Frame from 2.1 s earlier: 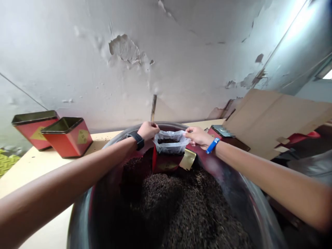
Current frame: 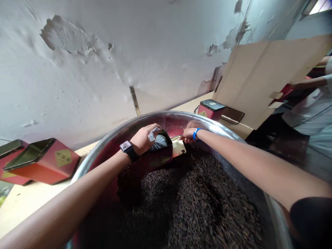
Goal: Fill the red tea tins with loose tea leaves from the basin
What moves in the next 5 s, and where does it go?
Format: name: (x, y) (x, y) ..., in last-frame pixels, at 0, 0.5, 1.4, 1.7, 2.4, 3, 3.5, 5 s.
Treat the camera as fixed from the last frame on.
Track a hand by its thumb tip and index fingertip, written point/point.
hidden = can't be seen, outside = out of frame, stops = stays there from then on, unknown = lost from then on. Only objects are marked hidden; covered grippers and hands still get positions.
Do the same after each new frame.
red tea tin: (158, 154) (158, 154) (158, 154) (158, 154) (158, 154) (158, 154) (155, 154) (143, 156)
black and gold tin lid: (178, 147) (178, 143) (178, 123) (179, 127) (180, 126) (173, 122) (153, 130) (152, 138)
left hand: (158, 133)/(161, 132) (156, 133)/(157, 132) (149, 133)/(152, 132) (147, 133)/(155, 131) (150, 133)/(143, 140) (151, 130)/(154, 130) (149, 133)/(148, 133) (148, 144)/(147, 133)
right hand: (177, 133)/(178, 135) (172, 137)/(173, 137) (181, 121)/(181, 121) (183, 122)/(184, 122) (182, 121)/(183, 121) (177, 118)/(176, 118) (159, 131)/(153, 126) (151, 156)/(145, 142)

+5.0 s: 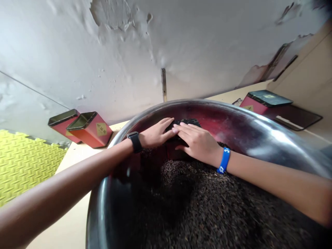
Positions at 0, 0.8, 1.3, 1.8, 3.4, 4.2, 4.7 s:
red tea tin: (174, 144) (176, 144) (205, 116) outside (315, 127) hidden hidden
black and gold tin lid: (184, 127) (174, 133) (194, 88) outside hidden hidden hidden
red tea tin: (92, 131) (92, 131) (92, 131) (92, 131) (92, 131) (64, 149) (64, 150)
black and gold tin lid: (82, 120) (82, 120) (82, 120) (82, 120) (82, 120) (40, 135) (38, 140)
left hand: (177, 132)/(176, 120) (177, 146)/(177, 119) (174, 128)/(171, 103) outside (254, 108)/(253, 109) (83, 137)/(76, 133) (81, 141)/(69, 135)
right hand: (178, 146)/(173, 130) (180, 147)/(174, 121) (202, 113)/(201, 76) outside (286, 94)/(290, 97) (88, 128)/(75, 123) (86, 135)/(86, 130)

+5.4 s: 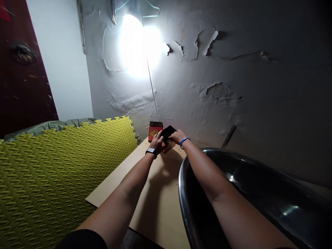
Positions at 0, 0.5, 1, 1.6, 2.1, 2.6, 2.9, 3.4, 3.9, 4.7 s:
red tea tin: (168, 141) (198, 125) (274, 149) (257, 193) (261, 190) (261, 190) (260, 191) (270, 193) (273, 198) (261, 197)
black and gold tin lid: (168, 132) (200, 111) (281, 127) (259, 178) (262, 177) (262, 177) (258, 179) (295, 166) (299, 216) (302, 215)
left hand: (167, 143)/(165, 139) (192, 126)/(190, 118) (255, 144)/(253, 129) (244, 190)/(242, 179) (250, 192)/(245, 182) (250, 193)/(245, 181) (251, 195)/(246, 181) (254, 198)/(260, 166) (260, 188)/(258, 182) (254, 184)/(260, 184)
right hand: (171, 140)/(170, 139) (198, 122)/(199, 122) (274, 145)/(262, 136) (262, 194)/(252, 188) (262, 196)/(249, 186) (264, 188)/(253, 181) (266, 187)/(255, 181) outside/(331, 167) (305, 195)/(298, 196) (256, 193)/(246, 192)

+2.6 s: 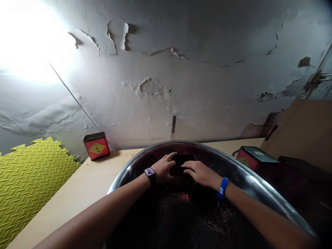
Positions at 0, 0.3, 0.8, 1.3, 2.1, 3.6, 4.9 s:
red tea tin: (182, 174) (182, 175) (185, 175) (188, 179) (182, 181) (185, 188) (187, 183)
black and gold tin lid: (183, 162) (183, 163) (198, 144) (214, 176) (207, 182) stops
clear plastic liner bag: hidden hidden hidden hidden hidden (183, 170) (188, 165)
left hand: (179, 180)/(176, 169) (179, 181)/(176, 169) (180, 183)/(181, 152) (180, 174)/(182, 167) (177, 171)/(183, 167) (172, 171)/(173, 171) (179, 176)/(176, 173)
right hand: (185, 170)/(180, 166) (188, 168)/(182, 166) (216, 141)/(213, 138) (213, 159)/(211, 161) (184, 175)/(179, 177) (195, 161)/(194, 163) (205, 187)/(203, 183)

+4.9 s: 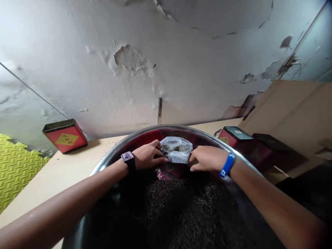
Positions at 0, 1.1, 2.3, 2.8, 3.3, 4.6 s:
clear plastic liner bag: (176, 149) (177, 150) (178, 157) (177, 155) (178, 150) (176, 149)
left hand: (167, 162)/(163, 159) (163, 144)/(167, 143) (166, 138)/(167, 141) (165, 151)/(166, 152) (165, 148)/(166, 149) (163, 158)/(166, 150)
right hand: (193, 169)/(191, 165) (194, 164)/(197, 165) (181, 146)/(184, 150) (181, 148)/(186, 151) unknown

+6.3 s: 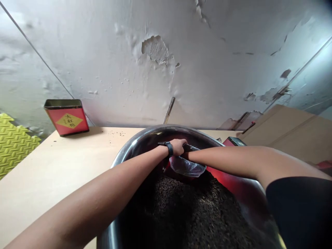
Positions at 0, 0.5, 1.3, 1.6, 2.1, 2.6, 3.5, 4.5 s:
red tea tin: (184, 174) (184, 172) (192, 168) (193, 170) (193, 172) (199, 170) (202, 181) (201, 180)
clear plastic liner bag: (187, 165) (186, 163) (188, 157) (188, 158) (188, 158) (193, 161) (191, 169) (191, 168)
handful of dark tea leaves: hidden hidden (173, 199) (172, 200) (176, 209) (195, 193) (193, 173) (192, 174)
left hand: (182, 149)/(188, 146) (181, 148)/(181, 148) (182, 146)/(181, 145) (182, 147)/(181, 145) (183, 148)/(182, 145) (192, 157)/(189, 151) (191, 159)/(191, 159) (191, 160)/(189, 159)

